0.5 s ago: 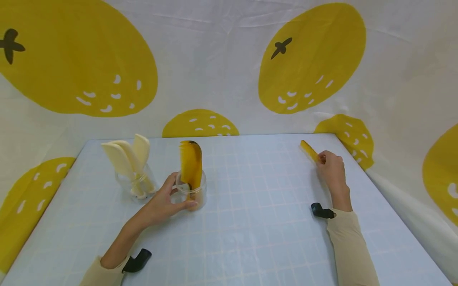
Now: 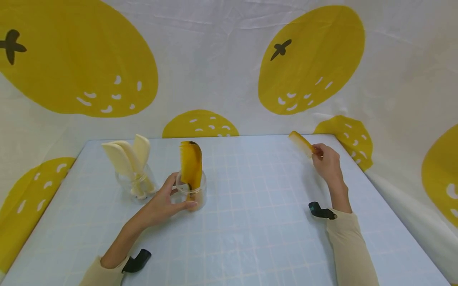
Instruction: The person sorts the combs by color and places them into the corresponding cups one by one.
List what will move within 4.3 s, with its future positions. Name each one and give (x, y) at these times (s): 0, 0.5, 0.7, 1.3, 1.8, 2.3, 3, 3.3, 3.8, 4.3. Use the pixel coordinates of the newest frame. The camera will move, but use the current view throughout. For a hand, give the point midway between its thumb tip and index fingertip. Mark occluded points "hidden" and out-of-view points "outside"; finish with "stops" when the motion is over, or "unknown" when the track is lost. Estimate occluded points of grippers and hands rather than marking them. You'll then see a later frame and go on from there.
amber yellow comb: (311, 152) (302, 146) (294, 144) (283, 143) (271, 143) (254, 142) (224, 135) (210, 144) (192, 164) (188, 176)
right hand: (315, 150) (305, 146) (299, 146) (285, 146) (273, 147) (253, 147) (221, 142) (209, 150) (195, 163) (193, 174)

